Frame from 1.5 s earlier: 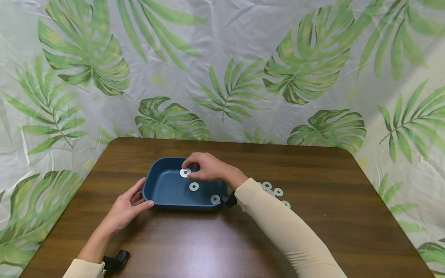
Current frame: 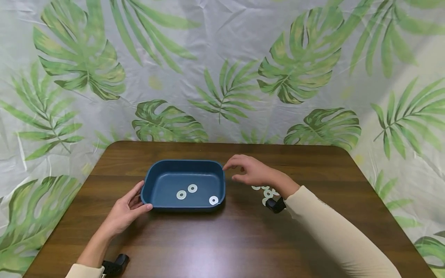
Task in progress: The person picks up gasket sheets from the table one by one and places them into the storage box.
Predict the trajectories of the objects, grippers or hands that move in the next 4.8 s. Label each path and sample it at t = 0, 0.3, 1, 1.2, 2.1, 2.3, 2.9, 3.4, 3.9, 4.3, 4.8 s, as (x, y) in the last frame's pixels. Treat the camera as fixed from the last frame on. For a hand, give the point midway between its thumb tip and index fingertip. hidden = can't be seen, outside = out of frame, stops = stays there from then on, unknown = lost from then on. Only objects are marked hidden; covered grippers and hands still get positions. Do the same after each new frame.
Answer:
silver ring gasket: (283, 204) (283, 204) (283, 204) (283, 204) (283, 203) (283, 202) (283, 201) (283, 199) (283, 198) (283, 188) (275, 177)
right hand: (230, 174) (252, 181) (283, 191) (285, 195) (284, 202) (284, 201) (283, 199) (283, 198) (283, 198) (283, 190) (275, 178)

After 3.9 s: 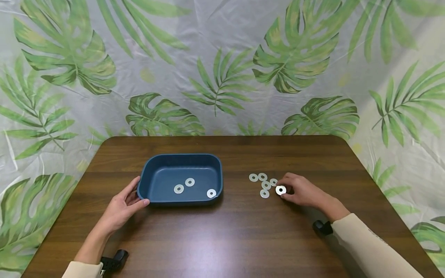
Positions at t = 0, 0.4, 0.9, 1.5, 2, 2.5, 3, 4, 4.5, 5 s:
silver ring gasket: (281, 190) (280, 180) (272, 169) (249, 161) (234, 163) (219, 159) (207, 162) (205, 181) stops
right hand: (281, 190) (280, 182) (273, 170) (250, 163) (234, 163) (220, 160) (208, 162) (216, 160) (239, 163) (265, 164)

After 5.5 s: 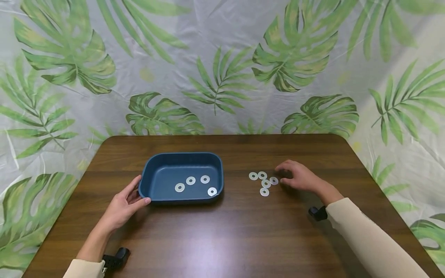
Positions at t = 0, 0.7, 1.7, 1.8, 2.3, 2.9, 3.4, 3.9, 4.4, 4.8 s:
silver ring gasket: (274, 181) (274, 181) (273, 181) (274, 181) (274, 179) (272, 166) (250, 164) (232, 161) (215, 160) (202, 166)
right hand: (280, 175) (276, 181) (275, 180) (275, 181) (278, 180) (275, 167) (255, 163) (236, 161) (220, 159) (207, 165)

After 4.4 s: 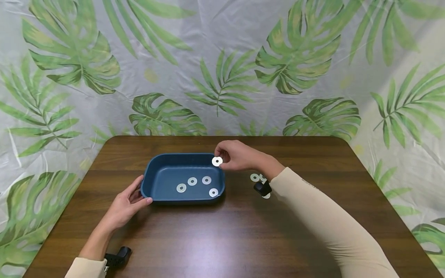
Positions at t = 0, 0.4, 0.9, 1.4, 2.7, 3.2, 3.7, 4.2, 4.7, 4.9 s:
silver ring gasket: (217, 161) (204, 166) (197, 175) (213, 186) stops
right hand: (222, 160) (209, 166) (201, 174) (212, 171) (257, 167) (258, 174) (258, 178) (256, 177) stops

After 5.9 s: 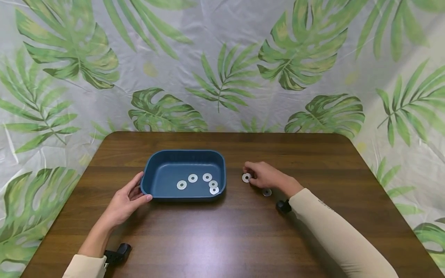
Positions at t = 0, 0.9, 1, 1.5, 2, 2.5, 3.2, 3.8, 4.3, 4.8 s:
silver ring gasket: (247, 178) (249, 175) (249, 172) (240, 161) (231, 158) (220, 154) (198, 152) (199, 173) stops
right hand: (250, 176) (252, 175) (251, 171) (243, 163) (234, 159) (223, 155) (202, 154) (204, 151) (223, 149) (247, 155)

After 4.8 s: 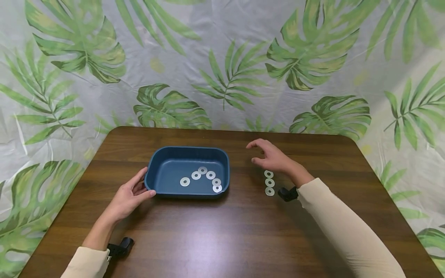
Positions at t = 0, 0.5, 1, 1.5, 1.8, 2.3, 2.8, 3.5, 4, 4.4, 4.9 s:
silver ring gasket: (268, 174) (268, 174) (268, 174) (268, 174) (270, 173) (272, 173) (273, 173) (271, 164) (262, 160) (252, 157) (230, 154)
right hand: (252, 154) (272, 165) (277, 169) (271, 172) (272, 173) (271, 172) (271, 172) (271, 165) (261, 161) (251, 158) (230, 155)

